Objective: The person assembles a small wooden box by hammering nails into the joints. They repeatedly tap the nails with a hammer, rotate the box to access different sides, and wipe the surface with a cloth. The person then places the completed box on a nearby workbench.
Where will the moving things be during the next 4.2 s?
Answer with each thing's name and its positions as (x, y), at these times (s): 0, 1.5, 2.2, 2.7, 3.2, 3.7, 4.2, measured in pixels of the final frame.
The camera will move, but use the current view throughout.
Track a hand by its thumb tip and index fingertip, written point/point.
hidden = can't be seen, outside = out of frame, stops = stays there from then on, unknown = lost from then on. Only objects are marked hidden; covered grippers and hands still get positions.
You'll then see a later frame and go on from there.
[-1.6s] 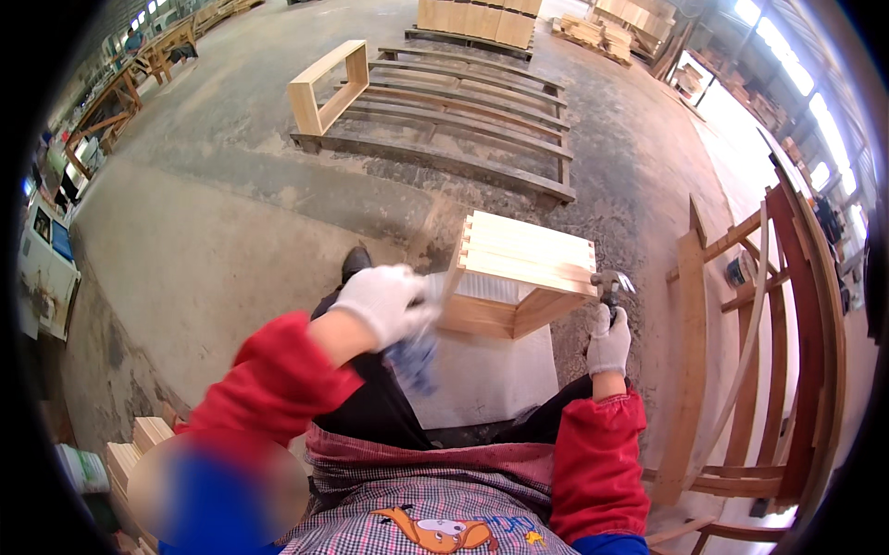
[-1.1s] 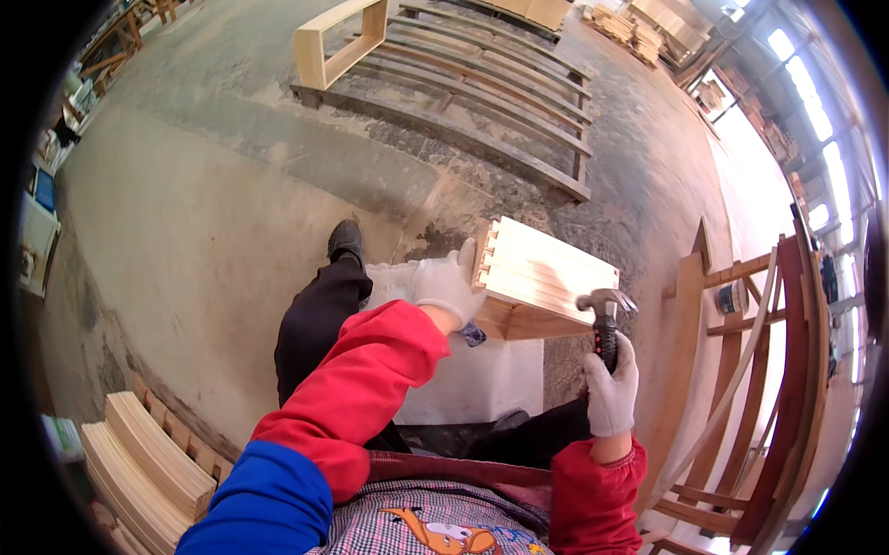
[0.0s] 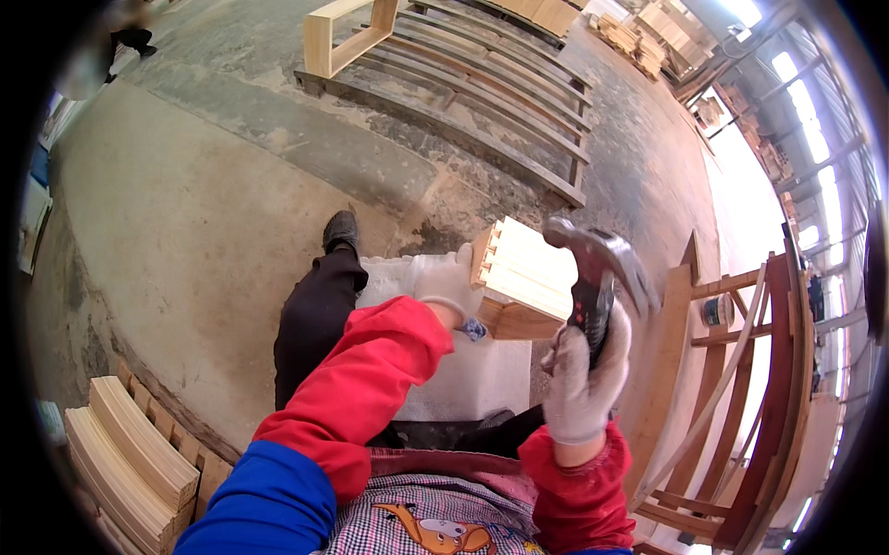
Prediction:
light wooden dovetailed box frame: (528, 277) (547, 279) (549, 278) (547, 277) (531, 273) (524, 271) (547, 275)
claw hammer with black and red handle: (594, 291) (529, 270) (521, 266) (516, 259) (602, 228) (590, 234) (520, 255)
right hand: (553, 329)/(571, 290) (529, 302)/(538, 290) (521, 281)/(532, 278) (508, 289)/(521, 285) (569, 262)/(572, 250) (555, 252)/(556, 253) (518, 262)/(530, 263)

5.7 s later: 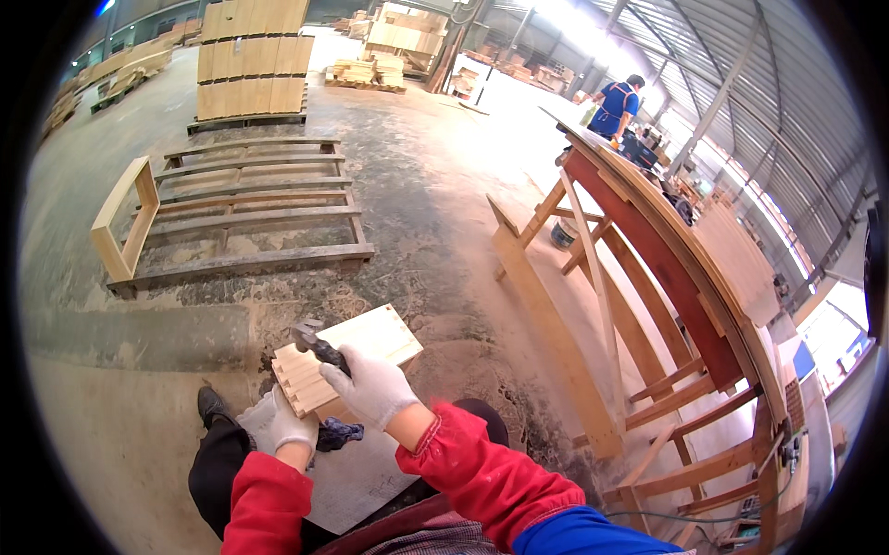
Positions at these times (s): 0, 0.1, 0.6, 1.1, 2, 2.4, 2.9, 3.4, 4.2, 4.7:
claw hammer with black and red handle: (324, 351) (337, 363) (337, 363) (354, 358) (328, 388) (338, 379) (333, 366) (306, 382) (296, 362) (302, 370)
dark blue patterned cloth: (336, 434) (342, 437) (296, 428) (310, 432) (320, 432) (324, 432) (322, 431) (322, 433) (322, 433) (315, 437)
left hand: (310, 401)/(283, 375) (312, 406)/(287, 382) (269, 395)/(272, 361) (295, 375)/(297, 367) (298, 375)/(301, 364) (298, 375)/(298, 365) (294, 378)/(297, 364) stops
right hand: (328, 370)/(344, 367) (339, 376)/(354, 373) (338, 380)/(353, 377) (366, 400)/(361, 364) (344, 420)/(337, 387) (348, 423)/(341, 389) (326, 398)/(320, 366) (307, 398)/(321, 391) (298, 378)/(315, 368) (309, 389)/(327, 387)

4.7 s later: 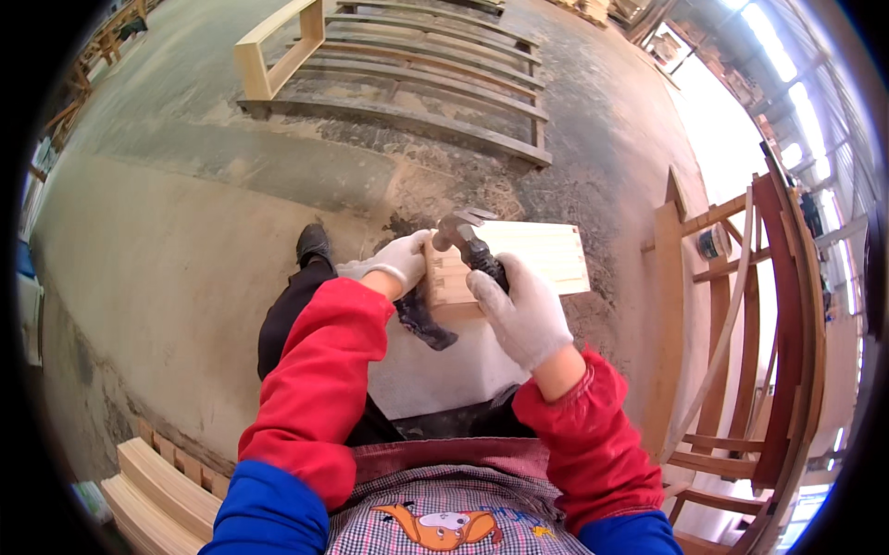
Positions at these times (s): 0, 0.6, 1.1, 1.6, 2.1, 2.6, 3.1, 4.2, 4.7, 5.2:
claw hammer with black and red handle: (474, 251) (489, 285) (414, 305) (390, 309) (398, 295) (403, 306) (398, 291) (394, 266) (375, 271) (393, 282)
dark blue patterned cloth: (422, 321) (422, 316) (424, 379) (417, 376) (410, 373) (403, 370) (419, 303) (413, 328) (387, 299) (414, 334)
left hand: (427, 255)/(437, 245) (407, 256)/(404, 243) (433, 309)/(425, 291) (409, 324)/(393, 306) (429, 306)/(418, 283) (422, 319)/(429, 280) (417, 288)/(416, 253) (418, 258)/(423, 220) (407, 257)/(401, 229) (416, 266)/(424, 235)
right hand: (474, 276)/(490, 282) (477, 324)/(499, 283) (475, 321)/(468, 285) (520, 266)/(534, 240) (524, 267)/(537, 243) stops

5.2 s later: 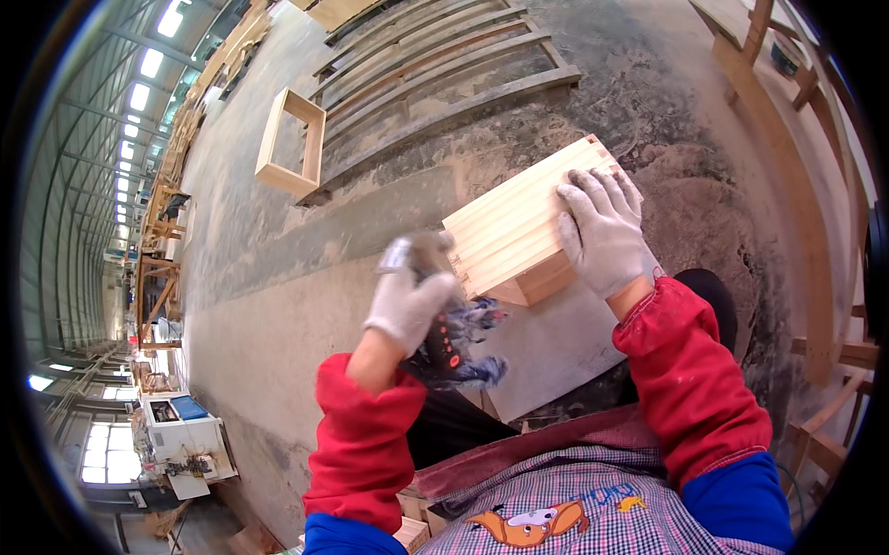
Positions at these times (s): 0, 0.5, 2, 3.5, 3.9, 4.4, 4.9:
claw hammer with black and red handle: (433, 305) (422, 282) (548, 265) (513, 269) (506, 255) (498, 268) (497, 258)
dark blue patterned cloth: (474, 341) (422, 344) (508, 363) (535, 339) stops
left hand: (446, 282)/(444, 248) (442, 258)/(437, 234) (486, 320)/(454, 294) (505, 274)/(472, 248) stops
right hand: (569, 214)/(568, 189) (568, 217)/(568, 189) (551, 319)/(559, 236) (518, 318)/(507, 268) (513, 300)/(507, 251) (511, 299)/(517, 268) (514, 294)/(515, 258)

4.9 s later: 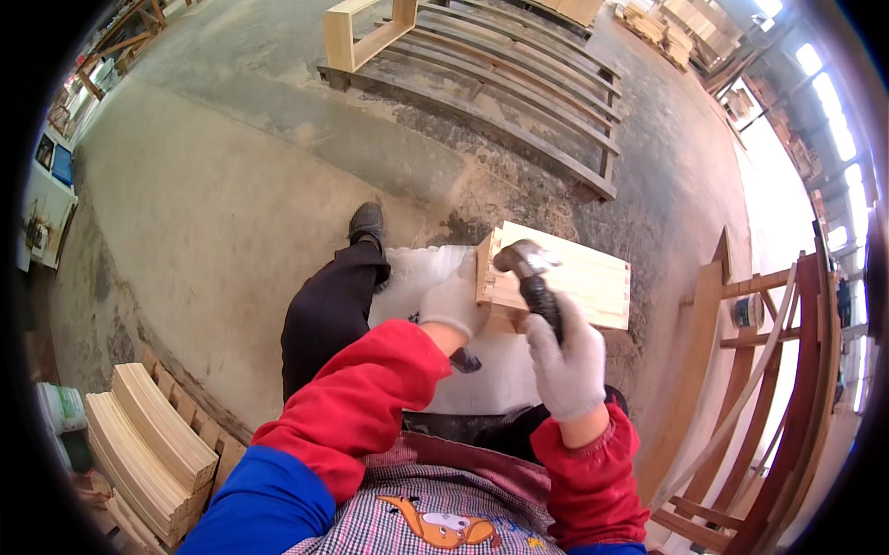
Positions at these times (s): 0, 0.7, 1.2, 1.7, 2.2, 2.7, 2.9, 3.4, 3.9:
claw hammer with black and red handle: (535, 287) (528, 282) (566, 274) (547, 286) (527, 292) (557, 281) (527, 291) (525, 289) (530, 265)
left hand: (482, 295)/(473, 250) (485, 296)/(476, 254) (482, 299)/(471, 247) (484, 296)/(472, 247) (480, 296)/(475, 261) (483, 299)/(469, 249) (483, 298)/(472, 250) (495, 312)/(478, 248) (505, 289)/(475, 252)
right hand: (531, 324)/(544, 297) (529, 314)/(538, 300) (545, 311)/(553, 285) (538, 314)/(545, 296) (522, 326)/(536, 314) (547, 311)/(558, 289) (525, 314)/(534, 296) (521, 316)/(532, 301) (526, 286)/(537, 272)

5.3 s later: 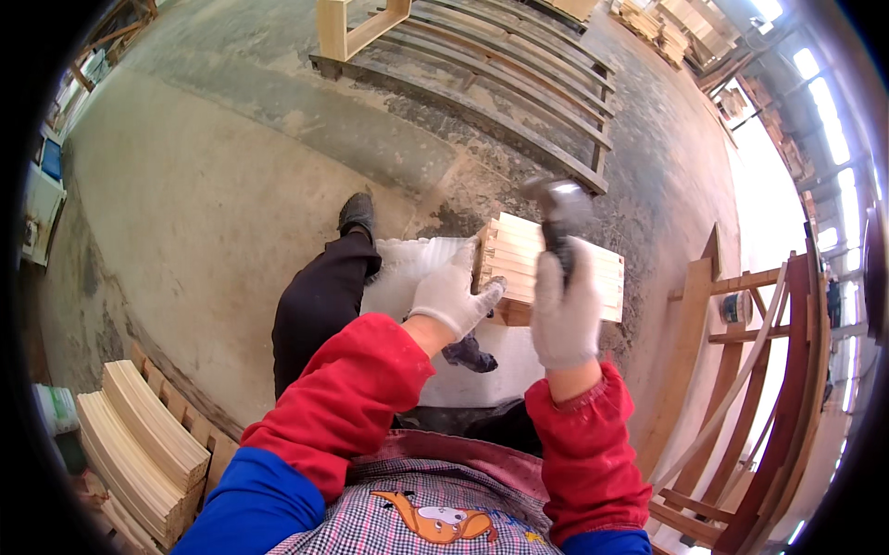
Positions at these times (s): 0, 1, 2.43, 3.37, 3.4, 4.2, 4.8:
light wooden dovetailed box frame: (539, 271) (533, 272) (543, 277) (429, 254) (422, 253) (518, 264) (485, 266)
claw hammer with black and red handle: (557, 236) (575, 218) (551, 294) (561, 336) (554, 336) (618, 332) (580, 320)
dark blue patterned cloth: (469, 354) (468, 355) (458, 342) (501, 371) (496, 367) (444, 306) (480, 362)
left hand: (499, 285)/(472, 245) (500, 283)/(472, 242) (477, 279)/(456, 238) (517, 326)/(498, 318) (511, 320)/(495, 319) (430, 267)/(455, 280) (453, 312)/(469, 328)
right hand: (549, 245)/(560, 236) (566, 243)/(562, 244) (552, 312)/(554, 309) (549, 370)/(550, 341) (544, 371)/(544, 342) (610, 340)/(611, 333) (569, 333)/(572, 318)

